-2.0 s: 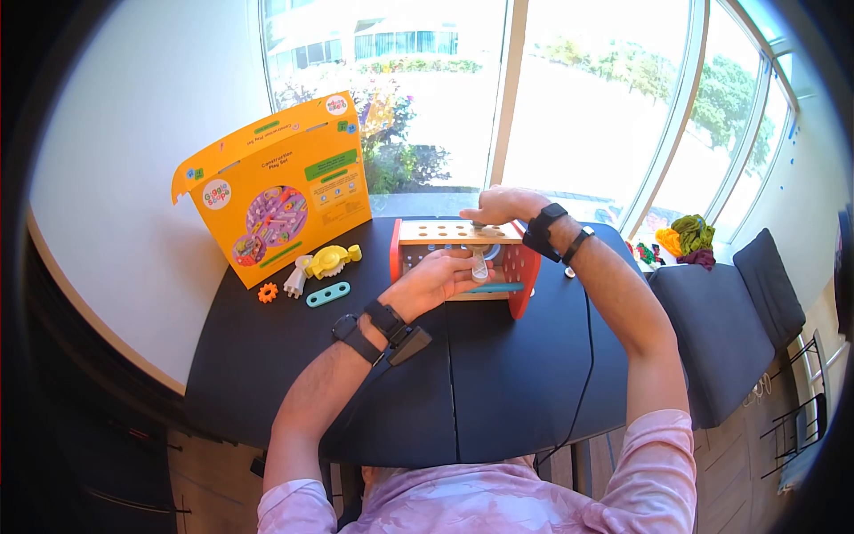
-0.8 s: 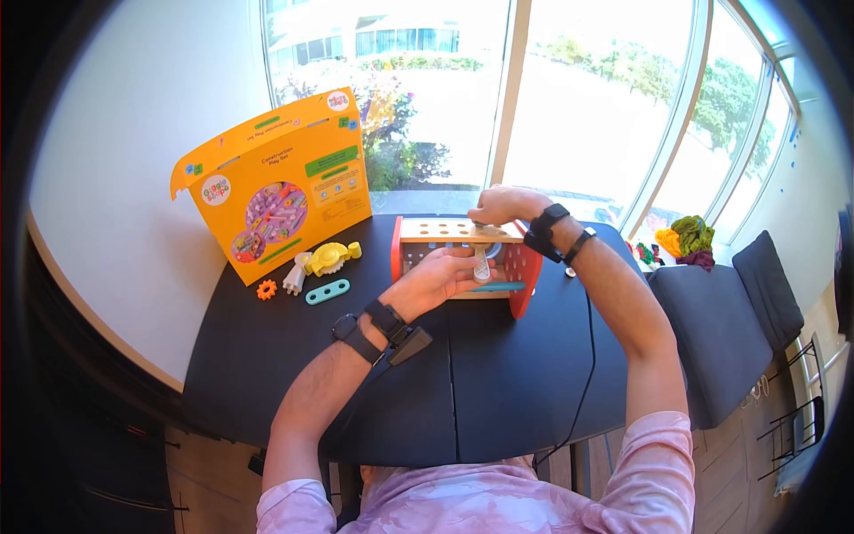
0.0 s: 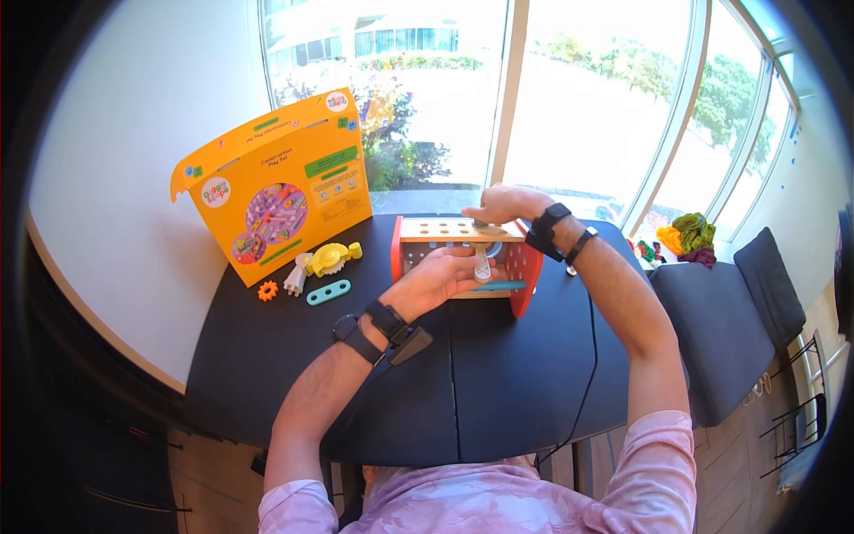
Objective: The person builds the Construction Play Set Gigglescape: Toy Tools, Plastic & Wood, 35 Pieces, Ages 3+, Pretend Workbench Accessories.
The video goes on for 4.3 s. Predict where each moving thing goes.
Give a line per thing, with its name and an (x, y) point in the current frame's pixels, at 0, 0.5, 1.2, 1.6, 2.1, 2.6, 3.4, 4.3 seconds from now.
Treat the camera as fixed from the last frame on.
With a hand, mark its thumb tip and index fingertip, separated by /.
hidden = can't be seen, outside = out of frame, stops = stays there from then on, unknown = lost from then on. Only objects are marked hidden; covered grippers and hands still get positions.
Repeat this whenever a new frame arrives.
gray toy wrench: (482, 264) (482, 265) (482, 265) (482, 264) (482, 265) (476, 287) (574, 286) (576, 303)
gray toy bolt: (480, 222) (481, 222) (481, 223) (480, 222) (481, 223) (482, 223) (482, 223) (475, 268)
left hand: (481, 257)/(489, 253) (481, 256)/(489, 252) (482, 257)/(489, 254) (481, 258)/(488, 254) (482, 258)/(490, 253) (471, 294)/(484, 285) (364, 247)/(370, 234) (387, 312)/(388, 279)
right hand: (467, 212)/(487, 218) (468, 212)/(491, 218) (469, 214)/(490, 221) (469, 216)/(489, 222) (468, 217)/(489, 222) (502, 270)/(508, 279) (578, 304)/(588, 297) (511, 295)/(514, 277)

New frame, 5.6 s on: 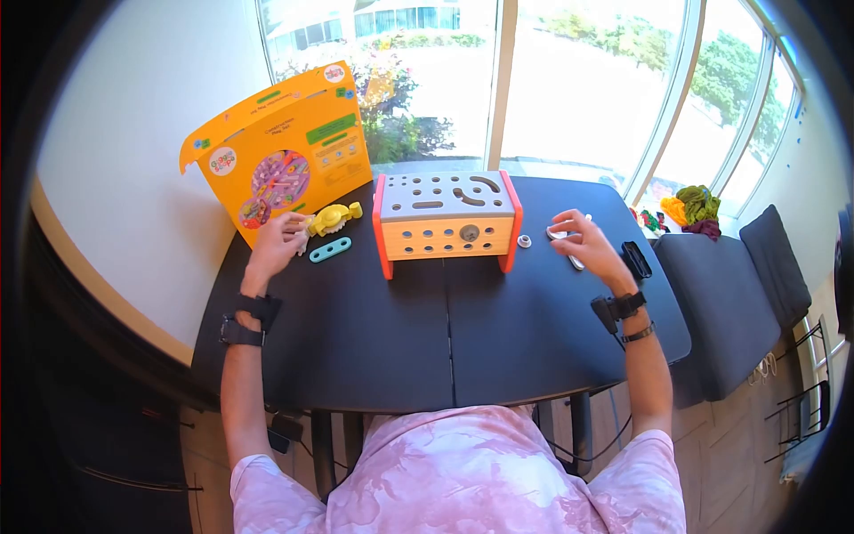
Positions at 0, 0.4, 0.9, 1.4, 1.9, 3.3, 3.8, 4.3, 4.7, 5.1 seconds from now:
orange toy gear: (273, 252) (273, 252) (273, 252) (273, 251) (314, 226) (425, 236) stops
white toy bolt: (571, 218) (571, 218) (573, 208) (564, 195) (539, 207) (429, 247) stops
left hand: (304, 237)/(304, 220) (273, 233)/(269, 217) (272, 230)/(269, 214) (277, 260)/(269, 247) (308, 213)/(311, 208) (417, 236)/(409, 221) (401, 225)/(407, 196) stops
right hand: (555, 242)/(556, 223) (589, 217)/(591, 203) (567, 207)/(580, 206) (567, 190)/(560, 187) (552, 211)/(544, 204) (431, 252)/(438, 208) (426, 253)/(438, 204) (426, 247)/(438, 215) (429, 246)/(437, 216) (448, 280)/(475, 283)

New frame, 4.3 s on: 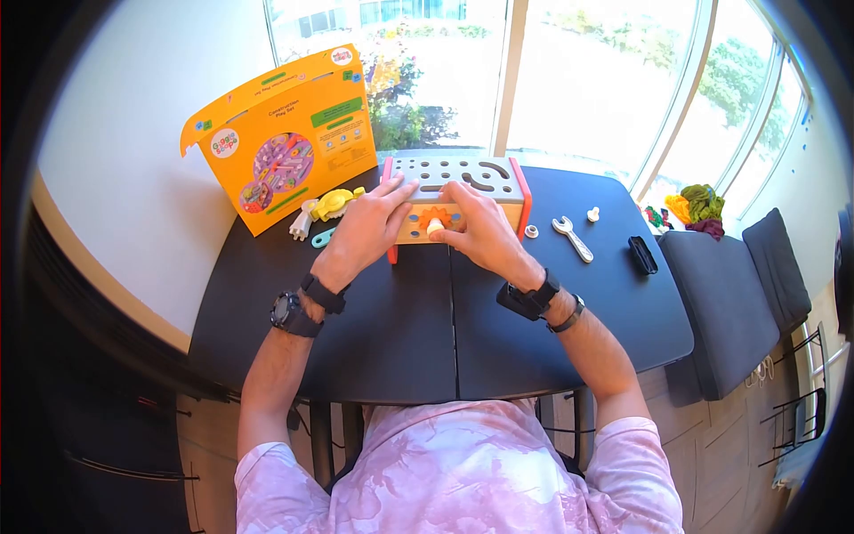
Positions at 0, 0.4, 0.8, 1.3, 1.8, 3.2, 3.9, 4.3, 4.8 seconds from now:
white toy bolt: (594, 214) (594, 214) (594, 214) (594, 214) (594, 214) (520, 157) (508, 179) stops
right hand: (433, 232)/(447, 200) (436, 231)/(445, 201) (455, 267)/(483, 271) (486, 262)/(507, 265) (574, 187)/(585, 195) (526, 165)/(523, 151) (508, 186)/(511, 175) (505, 183)/(512, 172) (494, 196)/(506, 167)

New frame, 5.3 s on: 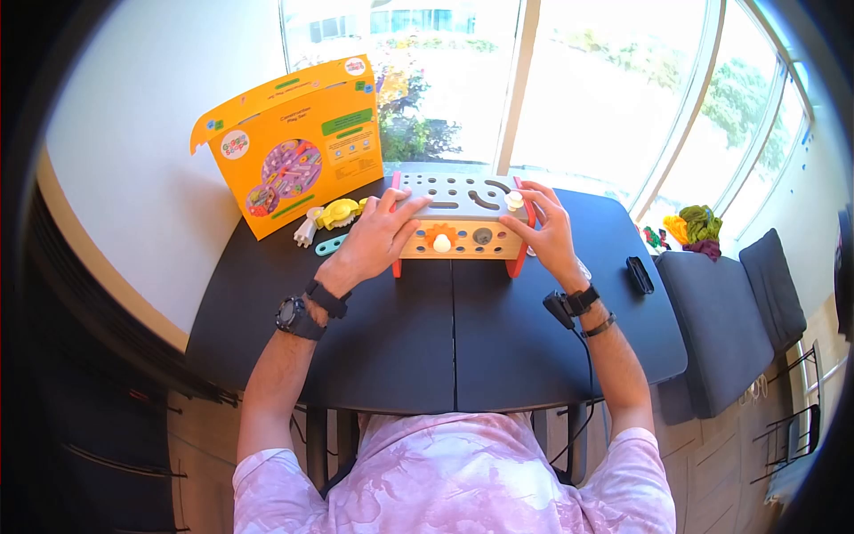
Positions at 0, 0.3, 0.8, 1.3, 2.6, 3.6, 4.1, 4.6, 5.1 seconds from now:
gray toy bolt: (482, 236) (482, 236) (482, 236) (482, 236) (482, 236) (482, 236) (482, 236) (490, 224) (497, 217)
orange toy gear: (440, 238) (440, 238) (440, 238) (440, 238) (440, 238) (440, 238) (440, 238) (452, 232) (467, 233)
white toy bolt: (442, 244) (442, 244) (442, 244) (442, 244) (442, 244) (442, 244) (442, 244) (455, 236) (473, 236)
white toy bolt: (514, 200) (514, 200) (514, 202) (515, 201) (515, 201) (515, 201) (515, 201) (512, 187) (509, 178)
yellow toy circular saw: (335, 214) (335, 214) (335, 214) (335, 214) (347, 167) (409, 151) (408, 153) (417, 152) (426, 160)
teal three-hole strip: (330, 246) (330, 246) (330, 246) (330, 246) (330, 246) (330, 246) (330, 246) (340, 243) (365, 209)
right hand: (502, 218)/(522, 203) (503, 218)/(520, 200) (503, 219)/(522, 203) (504, 219)/(519, 196) (499, 231)/(517, 186) (499, 228)/(516, 186) (500, 228)/(516, 183) (508, 214)/(514, 174) (519, 200)/(514, 179)

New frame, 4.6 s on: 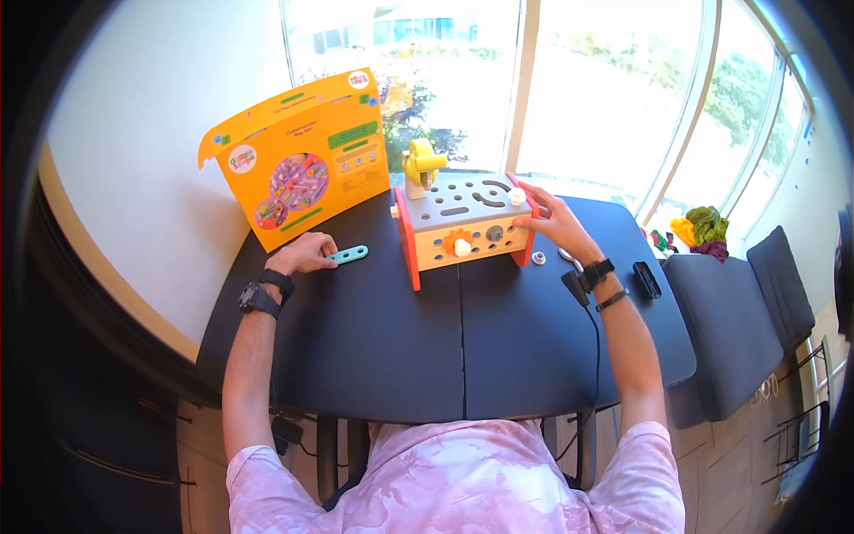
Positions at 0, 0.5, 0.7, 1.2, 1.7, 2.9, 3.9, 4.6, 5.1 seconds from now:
gray toy bolt: (495, 234) (502, 227) (501, 222) (502, 215) stops
orange toy gear: (458, 243) (472, 244) (475, 241) (483, 236) stops
white toy bolt: (462, 247) (479, 247) (482, 244) (490, 238) stops
white toy bolt: (516, 196) (513, 187) (509, 183) (504, 175) stops
yellow toy circular saw: (422, 164) (431, 172) (433, 172) (442, 171) stops
teal three-hole strip: (348, 255) (373, 220) (400, 221) (446, 216) stops
left hand: (335, 267)/(331, 255) (350, 238)/(355, 227) (379, 234)/(389, 220) (431, 229)/(432, 212) (428, 242)/(425, 217) (432, 242)/(430, 212) (430, 243)/(429, 214) (403, 238)/(402, 207) (383, 244)/(383, 216)
right hand: (513, 223)/(518, 183) (524, 209)/(519, 188) (521, 204)/(516, 188) (530, 186)/(533, 164) (474, 228)/(467, 213) (475, 229)/(469, 204) (478, 232)/(470, 203) (526, 215)/(520, 205) (542, 262)/(536, 258)

